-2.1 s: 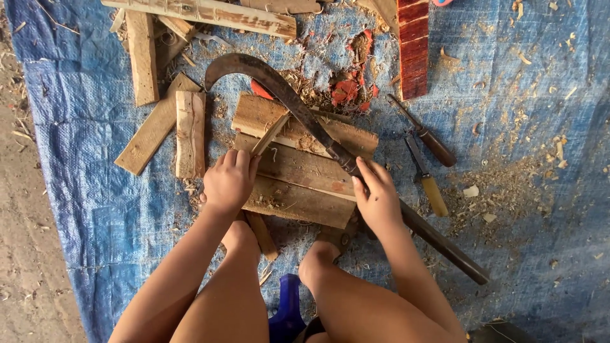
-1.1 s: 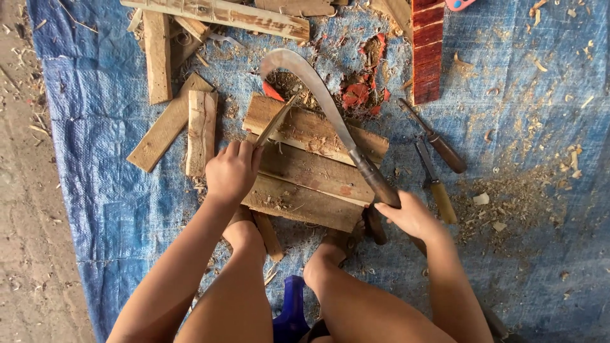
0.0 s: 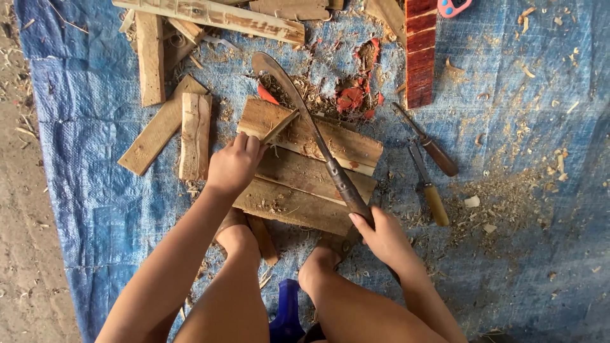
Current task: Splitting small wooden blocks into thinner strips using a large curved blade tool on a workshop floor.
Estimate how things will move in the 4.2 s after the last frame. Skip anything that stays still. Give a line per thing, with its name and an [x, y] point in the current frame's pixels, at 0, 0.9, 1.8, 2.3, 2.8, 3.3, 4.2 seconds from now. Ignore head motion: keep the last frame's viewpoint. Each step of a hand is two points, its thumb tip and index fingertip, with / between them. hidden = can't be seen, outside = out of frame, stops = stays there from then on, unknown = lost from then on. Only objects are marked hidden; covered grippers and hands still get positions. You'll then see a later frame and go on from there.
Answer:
right hand: [353, 215]/[363, 226] [353, 216]/[357, 227] [349, 219]/[364, 219] [343, 216]/[358, 216] [338, 212]/[341, 236] [342, 218]/[358, 225] [345, 214]/[350, 236]

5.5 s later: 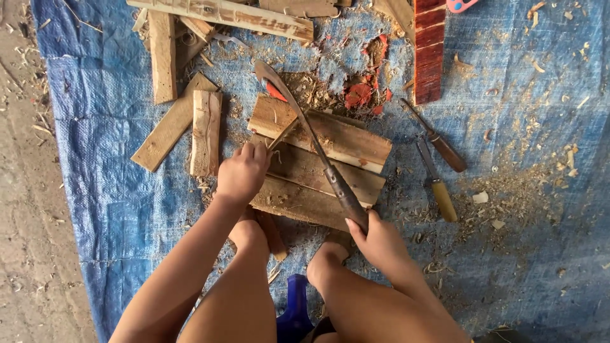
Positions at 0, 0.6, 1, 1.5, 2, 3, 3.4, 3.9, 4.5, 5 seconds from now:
long-handled curved billhook: [330, 169] [331, 165] [352, 160] [328, 167] [329, 168] [330, 162] [327, 165] [356, 153] [329, 170] [335, 162]
left hand: [269, 152]/[257, 154] [270, 154]/[258, 153] [270, 153]/[258, 153] [269, 154]/[258, 155] [271, 155]/[257, 157] [277, 166]/[264, 174] [273, 161]/[260, 165] stops
right hand: [351, 223]/[367, 223] [356, 216]/[374, 214] [361, 212]/[374, 208] [351, 217]/[366, 219] [352, 216]/[362, 234] [355, 210]/[377, 202] [354, 214]/[360, 215] [362, 209]/[371, 210] [353, 214]/[353, 231] [350, 214]/[357, 224]

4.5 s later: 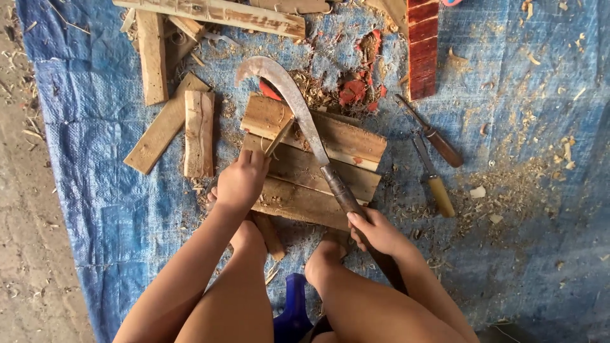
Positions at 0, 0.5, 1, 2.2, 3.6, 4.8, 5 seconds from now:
right hand: [351, 212]/[352, 229] [348, 213]/[355, 222] [344, 219]/[360, 216] [359, 217]/[355, 241] [346, 209]/[361, 209] [354, 210]/[352, 229] [348, 212]/[354, 234]

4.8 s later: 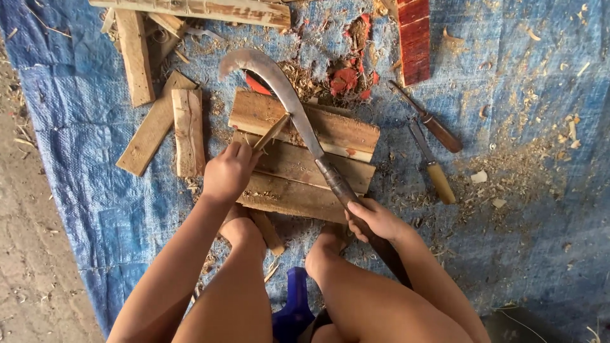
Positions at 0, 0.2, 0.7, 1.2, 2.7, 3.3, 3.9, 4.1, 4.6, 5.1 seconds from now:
long-handled curved billhook: [321, 160] [321, 161] [335, 154] [317, 163] [318, 161] [323, 164] [323, 157] [321, 157] [324, 154] [341, 143]
thin wooden strip: [269, 135] [269, 135] [272, 130] [268, 133] [268, 130] [269, 131] [271, 129] [269, 130] [274, 125] [273, 120]
left hand: [259, 155]/[242, 160] [259, 155]/[244, 161] [262, 151]/[247, 154] [262, 152]/[247, 156] [261, 150]/[246, 156] [260, 151]/[244, 157] [263, 148]/[247, 152] [263, 150]/[248, 151] [263, 144]/[250, 144] [264, 138]/[249, 141]
right hand: [350, 201]/[350, 221] [344, 204]/[351, 226] [347, 215]/[362, 208] [341, 214]/[358, 208] [335, 211]/[350, 208] [350, 208]/[344, 231] [345, 209]/[360, 210] [349, 207]/[365, 209] [348, 206]/[361, 206] [356, 200]/[367, 199]

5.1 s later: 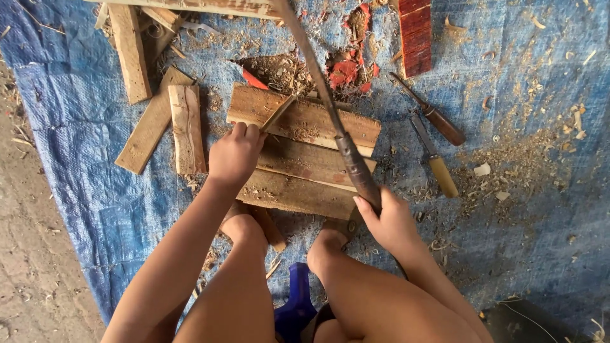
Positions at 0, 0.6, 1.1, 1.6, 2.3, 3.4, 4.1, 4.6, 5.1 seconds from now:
long-handled curved billhook: [343, 139] [332, 149] [330, 144] [337, 144] [331, 152] [323, 153] [338, 144] [325, 153] [330, 150]
right hand: [358, 198]/[370, 196] [351, 202]/[366, 203] [352, 199]/[374, 194] [361, 197]/[378, 198] [352, 206]/[367, 210] [341, 201]/[346, 216] [353, 200]/[367, 197] [347, 204]/[367, 201] [352, 202]/[372, 197]

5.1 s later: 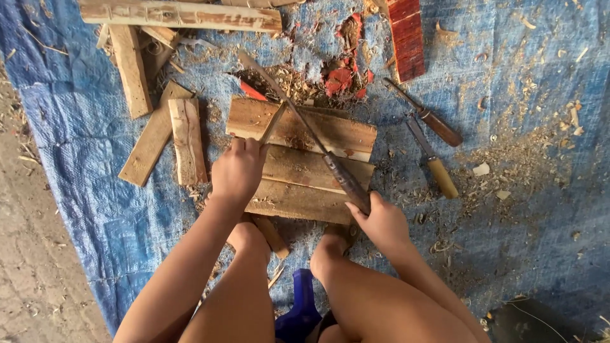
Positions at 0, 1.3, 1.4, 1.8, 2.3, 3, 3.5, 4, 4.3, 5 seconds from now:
long-handled curved billhook: [329, 156] [343, 139] [337, 144] [321, 157] [327, 146] [325, 157] [326, 160] [321, 159] [321, 159] [331, 156]
thin wooden strip: [272, 124] [269, 131] [267, 132] [268, 134] [271, 131] [270, 133] [273, 136] [271, 137] [270, 137] [275, 132]
right hand: [352, 207]/[372, 201] [359, 191]/[366, 193] [368, 187]/[362, 201] [355, 199]/[363, 204] [357, 196]/[362, 202] [354, 199]/[361, 206] [355, 201]/[356, 224] [352, 205]/[364, 208] [351, 204]/[365, 207] [357, 206]/[362, 207]

